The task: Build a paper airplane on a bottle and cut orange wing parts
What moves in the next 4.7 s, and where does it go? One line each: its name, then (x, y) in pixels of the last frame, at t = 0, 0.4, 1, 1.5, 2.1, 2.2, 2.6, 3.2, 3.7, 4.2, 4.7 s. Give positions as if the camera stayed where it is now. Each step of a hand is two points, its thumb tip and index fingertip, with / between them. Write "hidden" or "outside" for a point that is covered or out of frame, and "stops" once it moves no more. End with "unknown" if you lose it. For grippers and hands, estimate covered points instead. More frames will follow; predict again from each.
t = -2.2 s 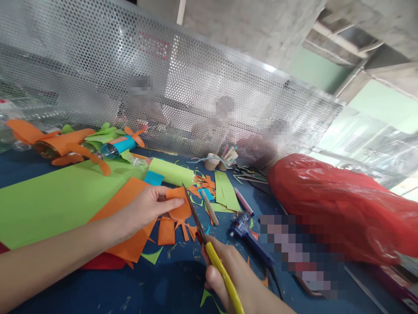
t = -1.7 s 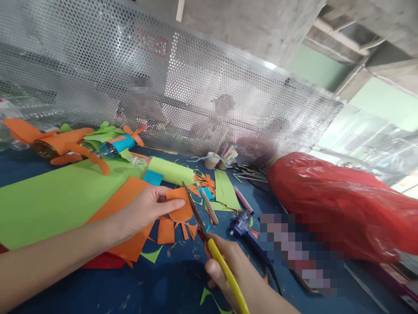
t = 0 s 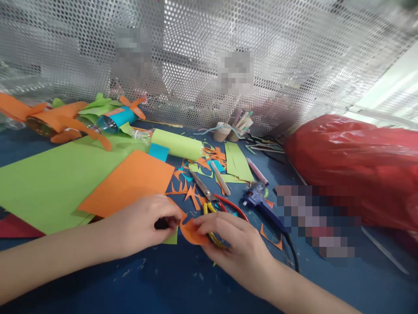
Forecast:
rounded orange paper wing piece: (195, 232) (193, 226) (196, 228) (192, 221) (197, 217) (198, 216) (204, 201) (191, 223) (189, 225) stops
rounded orange paper wing piece: (178, 212) (174, 203) (173, 203) (173, 203) (174, 202) (174, 202) (174, 212) (173, 207) stops
left hand: (174, 225)/(178, 228) (170, 224)/(176, 228) (168, 227)/(185, 226) (166, 228)/(180, 224) (170, 225)/(182, 222) (169, 225)/(183, 221) (167, 226)/(180, 219) (166, 228)/(180, 228) (166, 227)/(182, 229) (166, 228)/(180, 230) (166, 231)/(184, 229)
right hand: (206, 232)/(198, 238) (203, 223)/(199, 229) (205, 220)/(189, 223) (200, 215)/(186, 215) (206, 214)/(192, 214) (206, 215)/(192, 213) (210, 207)/(199, 203) (199, 222)/(185, 219) (196, 225)/(180, 222) (194, 229)/(178, 221) (193, 227)/(176, 221)

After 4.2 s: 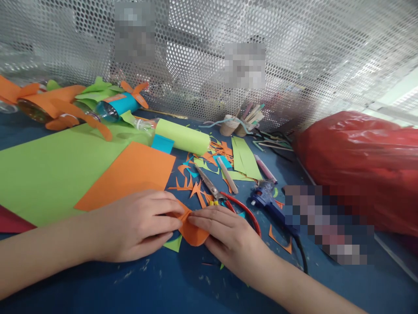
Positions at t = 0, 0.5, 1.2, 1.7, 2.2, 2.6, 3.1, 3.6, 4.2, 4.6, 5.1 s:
rounded orange paper wing piece: (195, 229) (194, 227) (196, 234) (194, 236) (193, 236) (208, 220) (231, 209) (237, 215) (222, 218) (220, 219) (223, 216)
rounded orange paper wing piece: (180, 208) (180, 207) (176, 207) (175, 208) (170, 211) (207, 180) (219, 170) (221, 172) (224, 175) (226, 176) (227, 175)
left hand: (171, 229)/(186, 231) (172, 233)/(191, 231) (175, 238)/(189, 235) (178, 238)/(182, 241) (170, 204)/(173, 197) (203, 188)/(198, 170) (222, 188)/(223, 185) (224, 194)/(231, 189) (218, 189)/(219, 184) (221, 178)/(223, 196) (218, 191)/(211, 176)
right hand: (201, 230)/(185, 221) (202, 229)/(182, 221) (196, 213)/(190, 207) (189, 218)/(187, 216) (190, 223)/(187, 219) (205, 203)/(212, 201) (234, 195)/(231, 195) (241, 198)/(238, 195) (232, 198)/(233, 202) (228, 197)/(233, 203) (232, 196)/(237, 202)

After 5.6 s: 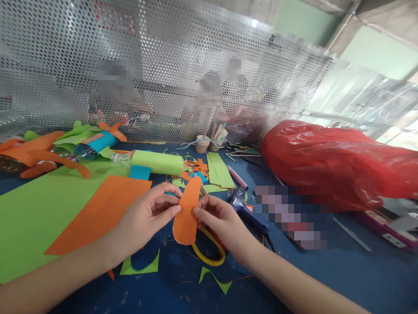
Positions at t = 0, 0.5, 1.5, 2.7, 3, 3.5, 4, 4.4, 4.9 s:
scissors with yellow and red handles: (206, 237) (206, 237) (206, 237) (206, 237) (206, 237) (206, 237) (206, 237) (200, 222) (206, 202)
rounded orange paper wing piece: (185, 226) (184, 227) (183, 229) (184, 218) (183, 213) (201, 210) (191, 217) (173, 184) (166, 175)
rounded orange paper wing piece: (192, 192) (190, 191) (188, 196) (177, 188) (173, 186) (174, 203) (165, 206) stops
left hand: (181, 205)/(181, 198) (180, 204)/(183, 187) (179, 208)/(183, 193) (180, 201)/(179, 197) (178, 199)/(179, 193) (172, 202)/(170, 199) (187, 215)/(186, 215) (171, 184)/(168, 183) (168, 178)/(162, 176)
right hand: (190, 208)/(197, 212) (190, 207)/(196, 212) (187, 212)/(194, 215) (191, 206)/(194, 210) (187, 212)/(193, 211) (202, 195)/(200, 191) (199, 202)/(195, 209) (202, 228)/(207, 218) (198, 206)/(202, 212)

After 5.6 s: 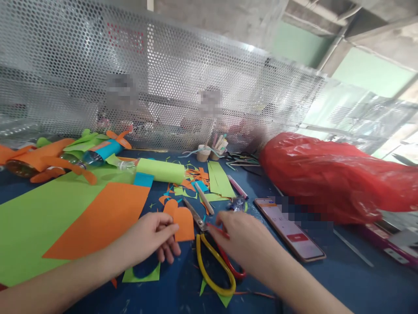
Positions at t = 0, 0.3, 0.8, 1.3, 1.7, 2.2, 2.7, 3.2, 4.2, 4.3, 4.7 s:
scissors with yellow and red handles: (208, 239) (200, 229) (200, 229) (200, 229) (200, 229) (200, 229) (200, 229) (204, 234) (200, 210) stops
rounded orange paper wing piece: (184, 224) (184, 258) (184, 272) (184, 272) (184, 272) (184, 272) (184, 272) (184, 264) (189, 266) stops
gray-white pen: (204, 199) (201, 195) (189, 245) (191, 234) (184, 245) (205, 248) (210, 251) (218, 251) (196, 236) (191, 233) (188, 232)
left hand: (186, 226)/(174, 236) (181, 257)/(166, 273) (184, 249)/(186, 240) (190, 240)/(198, 244) (177, 245)/(195, 231) (182, 257)/(187, 264) (188, 260)/(189, 277) (188, 306)/(184, 277) (170, 311)/(188, 287) (169, 306)/(188, 289) (166, 303)/(188, 291)
right hand: (210, 223)/(217, 226) (200, 201)/(202, 195) (181, 225)/(189, 232) (182, 232)/(190, 229) (182, 241)/(189, 255) (180, 243)/(192, 243) (177, 248)/(193, 251) (210, 280)/(208, 249) (191, 237)/(201, 242) (189, 236)/(203, 241) (185, 242)/(201, 247)

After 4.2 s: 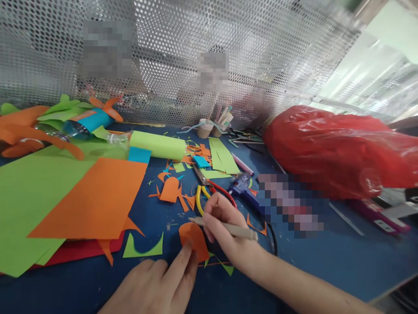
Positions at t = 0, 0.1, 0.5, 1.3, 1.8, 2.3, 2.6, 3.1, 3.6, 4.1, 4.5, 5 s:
gray-white pen: (225, 229) (217, 224) (213, 225) (212, 223) (219, 219) (223, 217) (219, 220) (214, 226) (226, 213) (222, 215) (224, 216) (224, 196)
left hand: (176, 282)/(193, 259) (174, 278)/(193, 260) (172, 275)/(193, 262) (170, 275)/(193, 263) (189, 293)/(193, 262) (194, 298)/(193, 262) (196, 305)/(193, 263) (196, 306)/(193, 262) (191, 299)/(192, 263) (189, 295)/(193, 262) (194, 301)/(194, 261) (167, 217)/(179, 214)
right hand: (197, 215)/(208, 220) (195, 214)/(209, 218) (189, 219)/(207, 223) (193, 215)/(207, 221) (204, 212)/(218, 218) (211, 214)/(224, 216) (200, 212)/(214, 217) (189, 224)/(208, 226) (209, 206)/(222, 213) (209, 211)/(221, 215) (210, 211)/(224, 215) (224, 184)/(220, 195)

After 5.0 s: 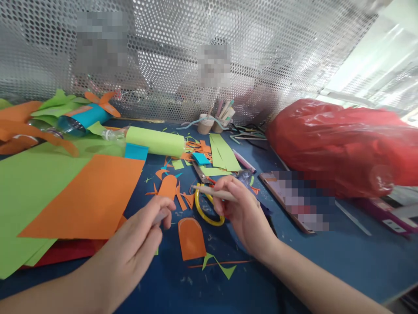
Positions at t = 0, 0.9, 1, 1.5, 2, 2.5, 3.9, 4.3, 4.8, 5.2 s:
scissors with yellow and red handles: (207, 183) (207, 183) (207, 183) (207, 183) (207, 183) (207, 183) (212, 215) (211, 224) (211, 225) (214, 231)
rounded orange paper wing piece: (191, 239) (191, 239) (191, 239) (191, 239) (191, 239) (193, 242) (158, 164) (158, 161) (161, 167) (162, 168)
gray-white pen: (223, 195) (212, 220) (209, 214) (202, 212) (198, 203) (215, 169) (214, 165) stops
translucent pen cap: (160, 216) (171, 222) (171, 219) (169, 216) (172, 204) hidden hidden hidden hidden hidden
left hand: (162, 218)/(176, 214) (160, 222)/(185, 206) (162, 221)/(183, 205) (173, 215)/(174, 218) (173, 214)/(176, 196) (186, 236)/(183, 209) (171, 159)/(176, 163) (171, 155)/(174, 153) (175, 162)/(174, 168) (176, 163)/(177, 167)
right hand: (223, 183)/(220, 194) (203, 208)/(214, 213) (201, 204)/(213, 212) (206, 192)/(213, 210) (218, 179)/(212, 195) (211, 198)/(211, 188) (221, 251)/(198, 240) (210, 282)/(195, 239) (208, 281)/(195, 239) (218, 288)/(203, 247)

